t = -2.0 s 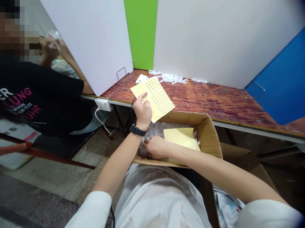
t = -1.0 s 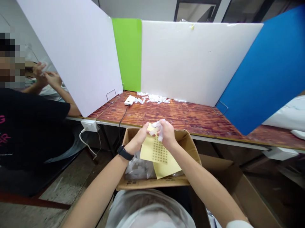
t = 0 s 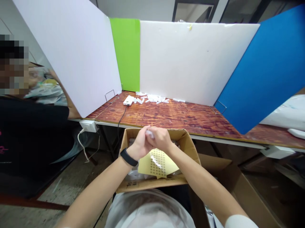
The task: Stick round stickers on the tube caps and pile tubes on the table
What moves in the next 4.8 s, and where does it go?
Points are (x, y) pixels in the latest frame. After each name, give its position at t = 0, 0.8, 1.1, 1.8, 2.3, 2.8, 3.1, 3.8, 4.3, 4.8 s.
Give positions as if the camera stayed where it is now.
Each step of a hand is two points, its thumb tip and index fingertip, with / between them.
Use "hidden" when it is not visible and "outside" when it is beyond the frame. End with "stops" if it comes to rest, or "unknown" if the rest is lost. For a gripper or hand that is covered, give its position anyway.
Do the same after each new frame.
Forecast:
yellow sheet of round stickers: (153, 163) (153, 163) (153, 163) (153, 163) (153, 163) (153, 163) (153, 156) (158, 144) (158, 129) (151, 123)
bunch of small white capped tubes: (150, 134) (156, 137) (149, 128) (148, 126) (145, 129) (148, 130) (146, 130) (144, 125) (147, 124) (144, 122)
left hand: (150, 126)/(154, 131) (161, 134)/(163, 138) (152, 122)/(154, 121) (153, 123)/(153, 121) (152, 123)/(152, 123) (155, 132)/(155, 129) (149, 136)/(147, 135) (151, 131)/(148, 129) (156, 132)/(154, 127) (154, 126)/(151, 123)
right hand: (147, 135)/(147, 131) (167, 115)/(167, 118) (157, 123)/(156, 124) (158, 123)/(155, 119) (147, 140)/(149, 119) (147, 141)/(148, 118) (157, 143)/(165, 147) (162, 134)/(163, 133) (164, 118)/(165, 111) (154, 124)/(151, 125)

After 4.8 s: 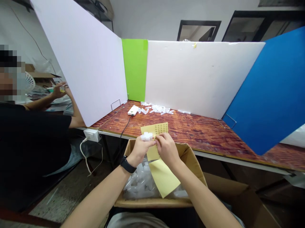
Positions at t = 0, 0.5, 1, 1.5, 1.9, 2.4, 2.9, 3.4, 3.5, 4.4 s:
yellow sheet of round stickers: (155, 139) (154, 142) (153, 142) (156, 139) (158, 138) (158, 137) (153, 138) (151, 139) (153, 137) (152, 133)
bunch of small white capped tubes: (147, 137) (148, 138) (147, 138) (151, 141) (154, 144) (155, 144) (144, 136) (146, 137) (147, 137) (151, 141)
left hand: (158, 142)/(155, 138) (158, 143)/(155, 141) (156, 143)/(154, 140) (156, 144)/(154, 145) (156, 142)/(156, 145) (155, 143)/(157, 144) (153, 140)/(152, 137) (156, 141)/(153, 137) (156, 141)/(154, 138) (154, 140)/(154, 141)
right hand: (158, 139)/(154, 140) (158, 140)/(155, 142) (157, 141)/(155, 143) (161, 138)/(161, 141) (158, 140)/(159, 142) (158, 141)/(159, 139) (160, 138)/(160, 136) (157, 141)/(155, 143) (158, 141)/(156, 144) (161, 139)/(160, 142)

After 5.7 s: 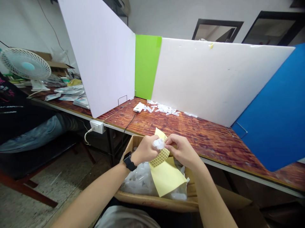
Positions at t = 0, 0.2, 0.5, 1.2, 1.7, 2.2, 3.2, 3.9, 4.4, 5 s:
yellow sheet of round stickers: (160, 150) (161, 151) (161, 153) (155, 139) (157, 139) (156, 139) (159, 140) (158, 147) (161, 153) (155, 142)
bunch of small white capped tubes: (158, 144) (158, 145) (157, 144) (145, 135) (146, 136) (145, 136) (156, 140) (158, 144) (158, 147) (144, 134)
left hand: (157, 149)/(156, 148) (157, 150)/(156, 148) (158, 150)/(158, 148) (156, 140)/(155, 133) (157, 140)/(155, 134) (156, 140)/(154, 134) (157, 143)/(155, 144) (156, 147)/(155, 147) (157, 152)/(156, 151) (155, 138)/(154, 133)
right hand: (167, 145)/(168, 149) (164, 146)/(167, 147) (164, 146)/(164, 147) (159, 144)/(157, 145) (161, 142)/(159, 142) (160, 142)/(158, 144) (164, 142)/(163, 145) (163, 144)/(163, 147) (161, 148)/(164, 143) (158, 146)/(157, 144)

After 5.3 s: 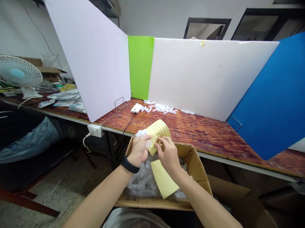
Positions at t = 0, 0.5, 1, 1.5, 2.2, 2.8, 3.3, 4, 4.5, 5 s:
bunch of small white capped tubes: (143, 136) (142, 138) (141, 135) (141, 135) (142, 136) (144, 135) (143, 135) (144, 135) (144, 135) (153, 137)
left hand: (154, 136)/(150, 133) (152, 138)/(150, 134) (150, 134)/(148, 130) (150, 134)/(147, 129) (151, 136)/(148, 130) (154, 137)/(150, 131) (152, 136)/(149, 132) (153, 137)/(149, 132) (152, 137)/(149, 133) (157, 142)/(155, 141)
right hand: (158, 144)/(156, 140) (157, 143)/(154, 143) (155, 142)/(153, 136) (154, 141)/(154, 131) (156, 140)/(155, 137) (158, 141)/(155, 140) (158, 141)/(155, 140) (158, 141)/(156, 139) (157, 142)/(158, 144) (160, 140)/(160, 143)

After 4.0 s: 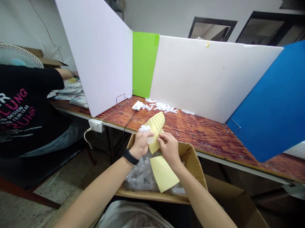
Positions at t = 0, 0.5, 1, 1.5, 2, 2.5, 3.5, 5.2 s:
yellow sheet of round stickers: (155, 131) (156, 132) (160, 131) (162, 143) (160, 144) (161, 141) (154, 158) (156, 144)
bunch of small white capped tubes: (146, 132) (146, 133) (155, 135) (158, 140) (158, 141) (161, 143) hidden hidden
left hand: (155, 134)/(152, 130) (154, 134)/(151, 130) (158, 140)/(157, 138) (160, 145)/(163, 142) (158, 144)/(159, 142) (159, 145)/(160, 141) (166, 153)/(168, 149) (155, 137)/(154, 141)
right hand: (159, 139)/(158, 137) (159, 140)/(159, 142) (162, 138)/(162, 140) (162, 140)/(163, 142) (161, 140)/(163, 143) (162, 143)/(163, 138) (160, 140)/(160, 143) unknown

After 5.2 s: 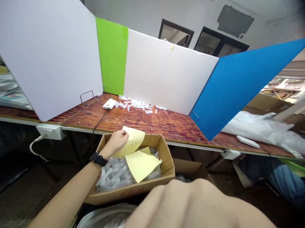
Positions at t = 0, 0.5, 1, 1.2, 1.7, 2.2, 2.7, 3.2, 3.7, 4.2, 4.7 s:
yellow sheet of round stickers: (130, 141) (130, 142) (130, 138) (131, 135) (123, 128) (120, 129) (119, 129) (120, 128) (120, 128) (133, 135) (134, 133)
bunch of small white capped tubes: hidden hidden hidden hidden hidden hidden hidden (120, 162) (128, 151) (140, 136) (143, 133)
left hand: (128, 134)/(127, 138) (128, 134)/(127, 138) (127, 132)/(128, 134) (126, 131)/(128, 128) (116, 128)/(119, 125) (112, 129)/(116, 126) (112, 129)/(115, 126) (112, 129)/(115, 126) (112, 129)/(116, 126) (128, 137)/(132, 134) (138, 141)/(135, 137)

